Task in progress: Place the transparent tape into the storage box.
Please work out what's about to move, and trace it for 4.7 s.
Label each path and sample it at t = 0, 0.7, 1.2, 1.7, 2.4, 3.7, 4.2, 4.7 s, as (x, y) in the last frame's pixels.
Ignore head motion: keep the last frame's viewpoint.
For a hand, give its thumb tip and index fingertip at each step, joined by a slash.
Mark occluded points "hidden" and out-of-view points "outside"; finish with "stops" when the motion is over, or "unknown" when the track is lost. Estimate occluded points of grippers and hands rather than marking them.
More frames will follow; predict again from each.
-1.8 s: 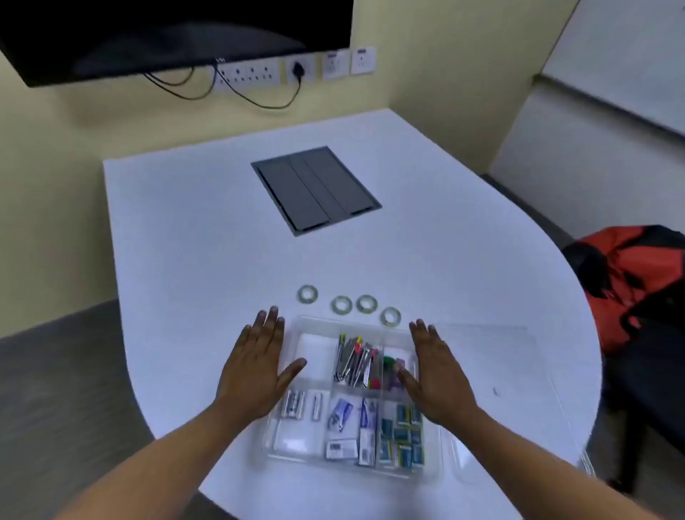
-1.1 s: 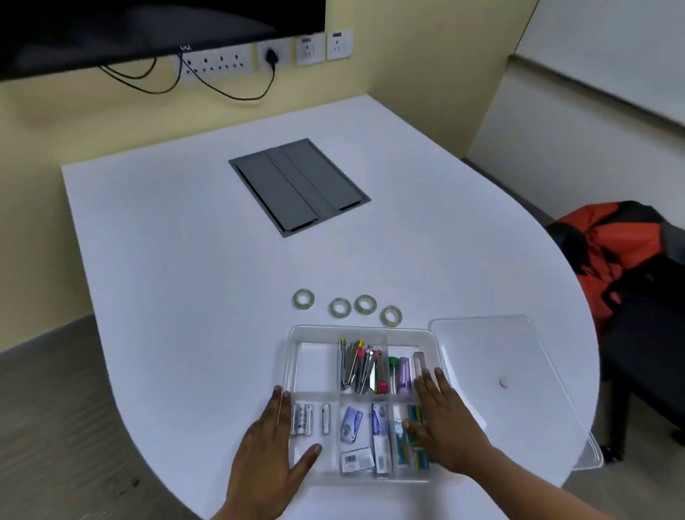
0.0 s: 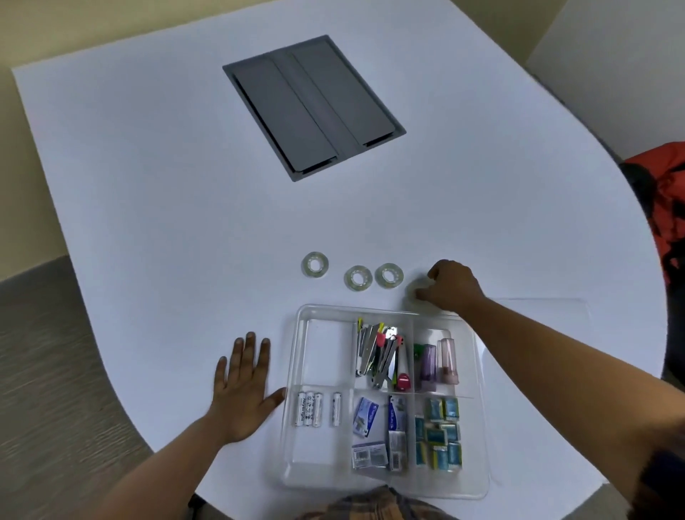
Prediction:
transparent tape roll: (421, 287) (366, 304) (330, 366) (336, 368) stops
transparent tape roll: (389, 276) (389, 276) (389, 276) (387, 271) (385, 265) (315, 369) stops
left hand: (284, 387)/(259, 340) (281, 388)/(261, 340) (280, 387)/(261, 341) (281, 388)/(259, 342) (281, 386)/(259, 340) (282, 384)/(261, 341) (312, 282)/(307, 262) (324, 266)/(317, 239)
right hand: (412, 294)/(431, 281) (357, 322)/(359, 291) (344, 364)/(326, 352) (359, 287)/(358, 284) (376, 277)/(387, 256) (370, 337)/(382, 296) stops

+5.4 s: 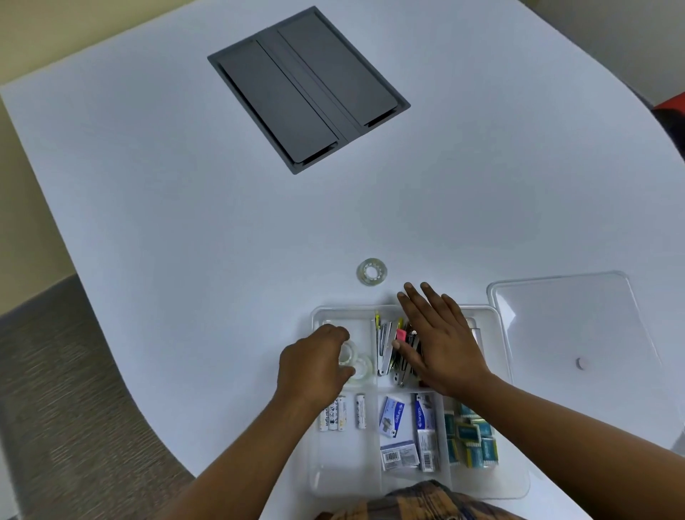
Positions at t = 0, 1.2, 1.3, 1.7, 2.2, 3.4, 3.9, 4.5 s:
transparent tape roll: (344, 352) (336, 337) (336, 337) (336, 337) (336, 337) hidden hidden hidden
transparent tape roll: (371, 271) (376, 262) (375, 260) (352, 329) (357, 342) (339, 340) (333, 338) (339, 331)
left hand: (356, 365)/(348, 335) (374, 273)/(371, 249) (376, 275)/(371, 246) (353, 352)/(340, 336) (343, 341)/(334, 324) (306, 368)/(269, 327) stops
right hand: (397, 335)/(403, 293) (398, 334)/(403, 293) (398, 333)/(403, 293) (398, 334)/(403, 293) (397, 334)/(403, 295) (366, 351)/(355, 340) (360, 356)/(347, 347) (331, 356)/(342, 339)

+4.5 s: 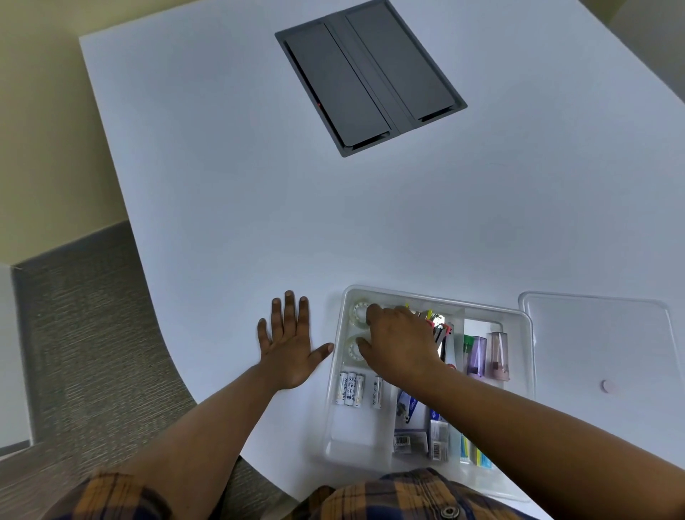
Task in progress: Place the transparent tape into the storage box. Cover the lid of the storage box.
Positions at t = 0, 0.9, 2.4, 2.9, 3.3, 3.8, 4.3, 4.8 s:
transparent tape roll: (358, 350) (376, 352) (400, 370) stops
clear plastic lid: (607, 385) (607, 385) (611, 390) (614, 370) (581, 253) (552, 222) (477, 326) (442, 378)
left hand: (331, 343)/(300, 298) (331, 343)/(300, 299) (340, 375)/(348, 361) (339, 362)/(348, 357) (350, 350)/(325, 326) (390, 321)/(381, 292) (372, 378)/(328, 328) (349, 365)/(331, 306)
right hand: (359, 334)/(370, 320) (383, 337)/(384, 326) (525, 434)/(560, 392) (564, 430)/(581, 386) (625, 378)/(632, 323) (632, 362)/(670, 323) (552, 426)/(565, 373) (553, 423)/(554, 415)

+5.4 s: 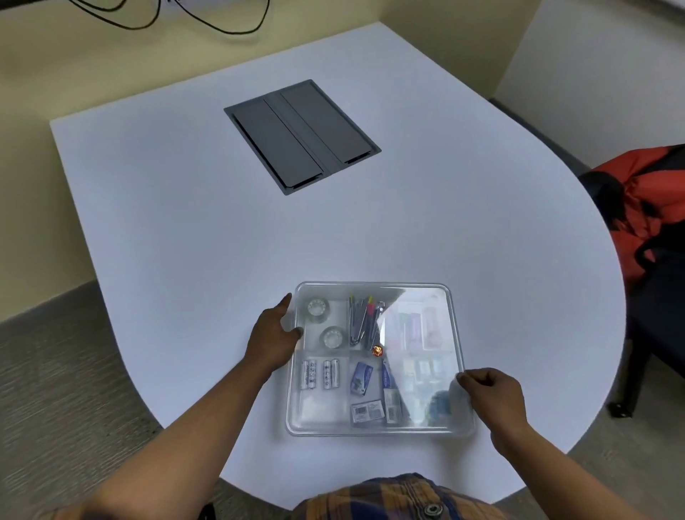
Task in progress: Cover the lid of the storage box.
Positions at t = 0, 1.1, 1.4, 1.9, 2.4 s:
clear plastic lid: (378, 355) (371, 316) (373, 305) stops
clear compartment storage box: (378, 359) (371, 321) (372, 311) stops
left hand: (301, 327)/(286, 292) (304, 374)/(313, 275) (305, 333)/(314, 258) (306, 328)/(307, 243) (311, 326)/(306, 243)
right hand: (460, 377)/(461, 379) (447, 395)/(427, 295) (432, 342)/(427, 265) (425, 326)/(437, 247) (423, 317)/(435, 241)

